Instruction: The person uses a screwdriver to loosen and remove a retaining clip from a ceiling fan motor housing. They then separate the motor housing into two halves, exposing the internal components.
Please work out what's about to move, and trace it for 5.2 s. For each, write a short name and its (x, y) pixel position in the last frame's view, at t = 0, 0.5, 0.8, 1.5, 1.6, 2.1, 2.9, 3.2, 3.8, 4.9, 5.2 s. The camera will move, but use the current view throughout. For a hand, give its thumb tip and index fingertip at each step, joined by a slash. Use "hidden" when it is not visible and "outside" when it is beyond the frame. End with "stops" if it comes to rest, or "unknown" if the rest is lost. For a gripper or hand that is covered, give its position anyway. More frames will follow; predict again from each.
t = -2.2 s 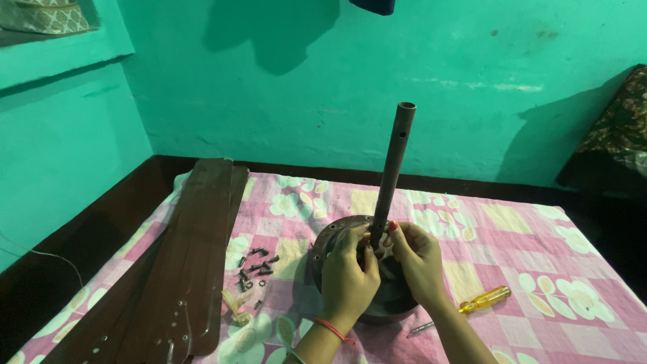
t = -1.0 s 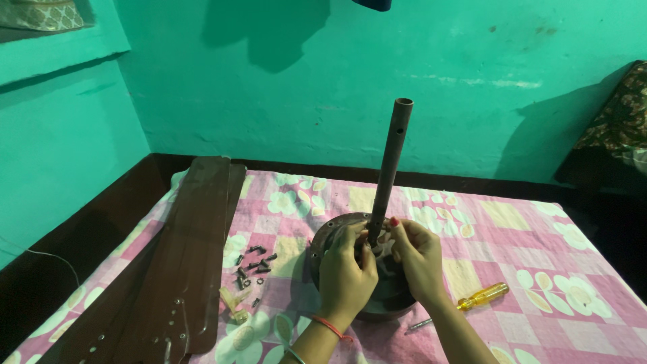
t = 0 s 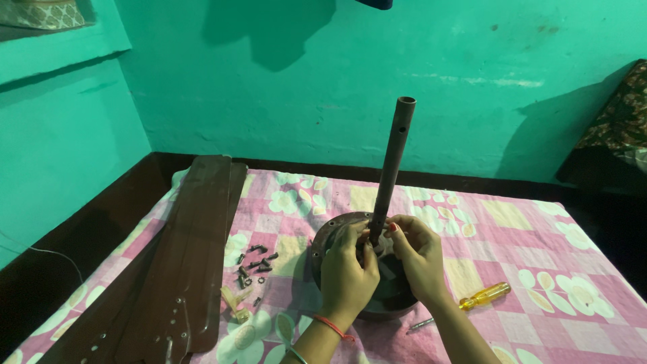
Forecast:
left hand: (368, 243)/(371, 225) (368, 243)/(370, 225) (368, 243)/(371, 224) (368, 243)/(370, 225) (367, 242)/(370, 225) (367, 243)/(370, 226) (368, 244)/(371, 226) (368, 243)/(370, 225) (368, 232)/(371, 221) (364, 231)/(363, 223) (361, 230)/(359, 221)

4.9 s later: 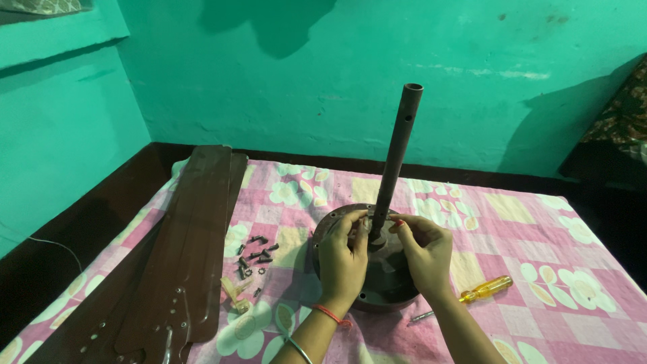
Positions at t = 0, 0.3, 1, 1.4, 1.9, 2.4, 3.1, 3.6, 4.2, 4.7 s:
long metal bolt: (367, 219) (365, 218) (354, 218) (340, 220) (250, 228) (256, 255) hidden hidden (256, 277) (256, 277)
small dark nut: (392, 221) (391, 222) hidden hidden hidden (283, 251) hidden hidden (276, 273) (276, 273)
left hand: (366, 222)/(365, 213) (363, 221)/(361, 212) (349, 215)/(349, 212) (336, 220)/(338, 219) (256, 226)/(255, 222) (256, 254)/(250, 255) (240, 255)/(234, 263) (261, 244)/(253, 252) (322, 263)/(310, 236) (303, 248)/(307, 249)
right hand: (400, 224)/(392, 217) (396, 227)/(389, 217) (389, 231)/(386, 215) (356, 250)/(347, 235) (347, 252)/(344, 243) (281, 259)/(277, 250) (275, 277)/(268, 272) (271, 258)/(269, 253) (377, 272)/(381, 247) (385, 268)/(391, 235)

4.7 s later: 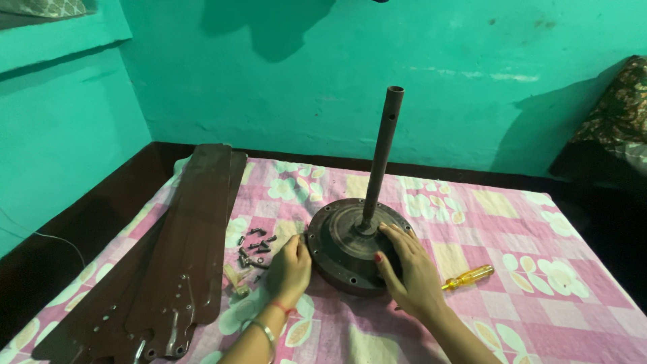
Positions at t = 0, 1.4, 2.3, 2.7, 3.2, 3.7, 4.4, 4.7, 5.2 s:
upper fan motor housing with downrod: (363, 238) (360, 232) (446, 236) (452, 237) (485, 241) (484, 234) (477, 233) (487, 235) (478, 232)
left hand: (301, 239)/(305, 240) (265, 200)/(273, 185) (306, 237)/(313, 223) (308, 239)/(314, 224) (307, 238)/(315, 223) (307, 239)/(301, 223) (484, 170)/(478, 165) (491, 172)/(487, 171) (466, 183)/(464, 171)
right hand: (378, 254)/(384, 224) (430, 166)/(396, 201) (555, 225)/(499, 223) (527, 206)/(490, 207) (502, 216)/(483, 214) (530, 225)/(499, 220) (548, 259)/(511, 236) (552, 262)/(516, 237) (554, 256)/(515, 231)

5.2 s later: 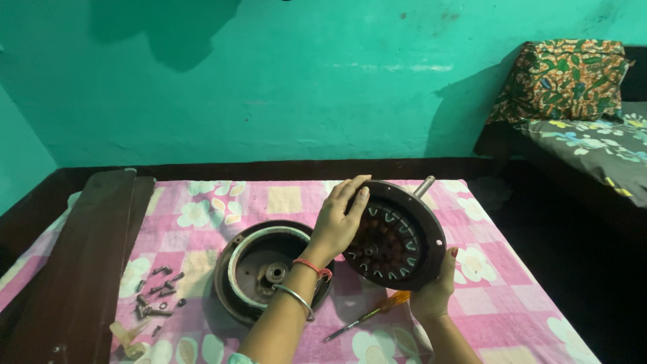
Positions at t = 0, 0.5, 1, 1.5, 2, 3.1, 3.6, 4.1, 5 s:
left hand: (367, 192)/(367, 177) (422, 251)/(393, 182) (406, 274)/(433, 217) (389, 270)/(423, 217) (423, 269)/(369, 197) (412, 276)/(366, 205) (403, 286)/(374, 213) (408, 246)/(325, 217) (416, 254)/(322, 213)
right hand: (457, 250)/(425, 229) (476, 230)/(433, 219) (462, 222)/(434, 217) (459, 224)/(431, 221) (452, 228)/(426, 223) (435, 229)/(410, 226) stops

